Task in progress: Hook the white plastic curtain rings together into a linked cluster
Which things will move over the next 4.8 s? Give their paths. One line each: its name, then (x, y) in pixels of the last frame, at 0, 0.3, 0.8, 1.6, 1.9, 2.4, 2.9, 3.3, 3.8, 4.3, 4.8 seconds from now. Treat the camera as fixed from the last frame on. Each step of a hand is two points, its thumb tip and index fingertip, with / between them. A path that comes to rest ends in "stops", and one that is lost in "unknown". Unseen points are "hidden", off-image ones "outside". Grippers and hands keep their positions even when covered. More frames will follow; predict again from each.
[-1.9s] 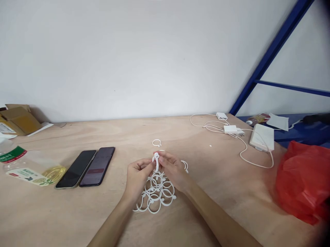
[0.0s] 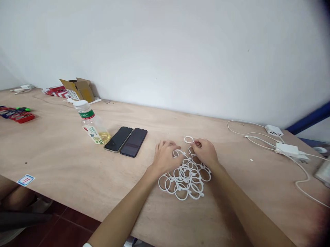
pile of white curtain rings: (185, 177) (185, 177) (185, 177) (185, 177) (185, 177) (185, 177) (185, 177) (185, 177) (184, 174) (190, 165) (211, 151)
white curtain ring: (189, 140) (193, 144) (194, 149) (198, 164) (198, 166) (189, 159) hidden hidden hidden hidden hidden
left hand: (181, 153)/(181, 148) (154, 136)/(149, 128) (193, 156)/(189, 139) (202, 166)/(194, 164) (200, 166)/(196, 164) (189, 161)/(189, 152) (157, 185)/(162, 164) (161, 189)/(163, 165) (164, 193)/(162, 164) (172, 180)/(169, 160) (202, 162)/(193, 145)
right hand: (193, 143)/(192, 143) (198, 148)/(198, 149) (200, 153)/(198, 150) (201, 155)/(197, 158) (199, 156)/(198, 161) (194, 159)/(189, 160) (224, 178)/(224, 165) (223, 187)/(226, 172) (186, 191)/(186, 168) (184, 174)/(187, 155) (219, 157)/(224, 151)

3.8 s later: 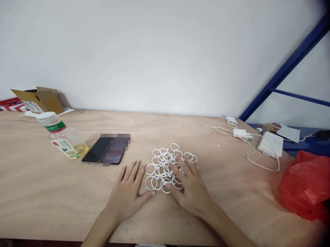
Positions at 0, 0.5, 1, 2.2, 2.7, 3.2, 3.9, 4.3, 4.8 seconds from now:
pile of white curtain rings: (166, 168) (171, 159) (187, 144) (200, 143) stops
white curtain ring: hidden hidden hidden (174, 151) (181, 164) (177, 161) (172, 172) stops
white curtain ring: hidden hidden hidden hidden (181, 143) (181, 143) (176, 155) (176, 153) (183, 160)
left hand: (151, 192)/(147, 164) (158, 177)/(153, 159) (181, 155)/(174, 142) (173, 154)/(173, 156) (178, 155)/(175, 169) (174, 154)/(166, 168) (171, 163)/(176, 153) (173, 155)/(173, 158) (179, 154)/(172, 169)
right hand: (170, 184)/(168, 163) (167, 169)/(168, 151) (195, 148)/(198, 142) (178, 149)/(175, 147) (179, 154)/(183, 168) (179, 151)/(178, 164) (176, 156)/(174, 158) (179, 157)/(172, 157) (179, 159)/(180, 168)

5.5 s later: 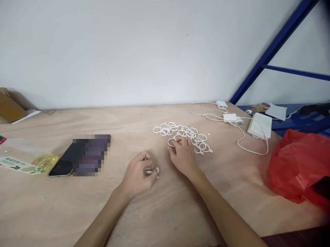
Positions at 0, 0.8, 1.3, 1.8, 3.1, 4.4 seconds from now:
white curtain ring: (152, 172) (148, 180) stops
white curtain ring: (172, 142) (150, 160) (156, 161) (155, 160) hidden hidden
left hand: (155, 168)/(154, 174) (157, 158)/(155, 166) (154, 156)/(151, 167) (155, 159)/(154, 169) (155, 155)/(160, 159) (153, 159)/(152, 172)
right hand: (171, 147)/(170, 144) (151, 160)/(158, 171) (157, 157)/(161, 167) (163, 147)/(161, 152) (165, 156)/(158, 161) (158, 156)/(161, 168)

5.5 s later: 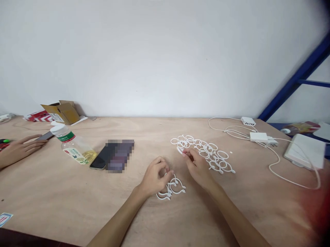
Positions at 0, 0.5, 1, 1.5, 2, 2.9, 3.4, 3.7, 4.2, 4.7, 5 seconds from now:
white curtain ring: (181, 150) (171, 162) (172, 166) (171, 171) (170, 173) hidden hidden hidden hidden hidden hidden
white curtain ring: hidden hidden hidden hidden hidden (176, 170) (176, 169) (176, 173) (174, 170) (171, 179) hidden
left hand: (173, 171)/(170, 175) (166, 156)/(168, 167) (171, 164)/(170, 169) (171, 165)/(166, 176) (173, 167)/(164, 179) (169, 160)/(173, 167) (175, 164)/(175, 172) (175, 165)/(175, 177) (172, 163)/(170, 172) (178, 179)/(176, 188) (177, 181)/(172, 187)
right hand: (184, 155)/(181, 155) (174, 166)/(172, 168) (170, 166)/(171, 168) (177, 163)/(179, 177) (182, 152)/(181, 158) (172, 168)/(173, 169) (171, 169)/(173, 168) (176, 167)/(178, 179) (177, 163)/(178, 174) (200, 156)/(201, 156) (202, 151)/(201, 151)

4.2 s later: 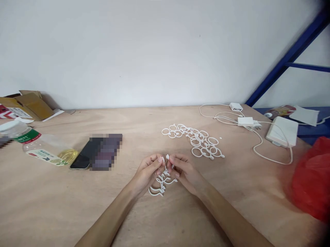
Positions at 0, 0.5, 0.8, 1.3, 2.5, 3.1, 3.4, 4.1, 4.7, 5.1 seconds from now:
white curtain ring: (166, 163) (163, 172) hidden hidden hidden hidden hidden hidden hidden hidden
white curtain ring: hidden (195, 143) (196, 139) (164, 155) (165, 167) (160, 167) (162, 168) hidden hidden hidden
white curtain ring: hidden hidden hidden (194, 144) (194, 144) (193, 144) (188, 142) (160, 159) (165, 167) (163, 164)
left hand: (163, 156)/(162, 166) (170, 171)/(168, 179) (169, 173)/(164, 180) (155, 149)/(161, 156) (162, 159)/(160, 167) (163, 162)/(163, 166) (164, 164)/(163, 172) (157, 151)/(157, 162) (164, 159)/(159, 170) (165, 158)/(164, 166)
right hand: (168, 156)/(169, 167) (192, 144)/(193, 144) (194, 139)/(192, 140) (168, 158)/(167, 160) (171, 161)/(173, 168) (189, 146)/(191, 143) (190, 145)/(186, 145) (165, 165)/(164, 164) (169, 161)/(173, 171) (173, 151)/(173, 158)

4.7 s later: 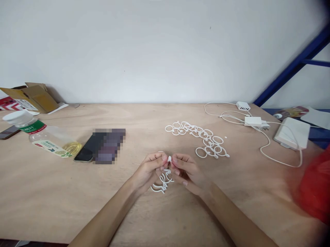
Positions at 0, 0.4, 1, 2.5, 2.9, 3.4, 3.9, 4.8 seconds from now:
white curtain ring: (201, 152) (196, 149) (191, 145) (171, 158) (165, 158) hidden hidden hidden
white curtain ring: hidden hidden hidden (194, 140) (191, 144) (165, 157) (167, 158) hidden
left hand: (168, 155)/(162, 166) (169, 155)/(167, 162) (167, 157)/(169, 158) (170, 157)/(168, 167) (171, 163)/(167, 172) (167, 150)/(169, 158) (166, 153)/(168, 162) (161, 143)/(166, 152)
right hand: (174, 157)/(177, 168) (177, 148)/(176, 155) (190, 147)/(189, 150) (176, 148)/(173, 154) (190, 146)/(188, 146) (166, 158)/(163, 161) (170, 155)/(169, 163) (171, 151)/(172, 160)

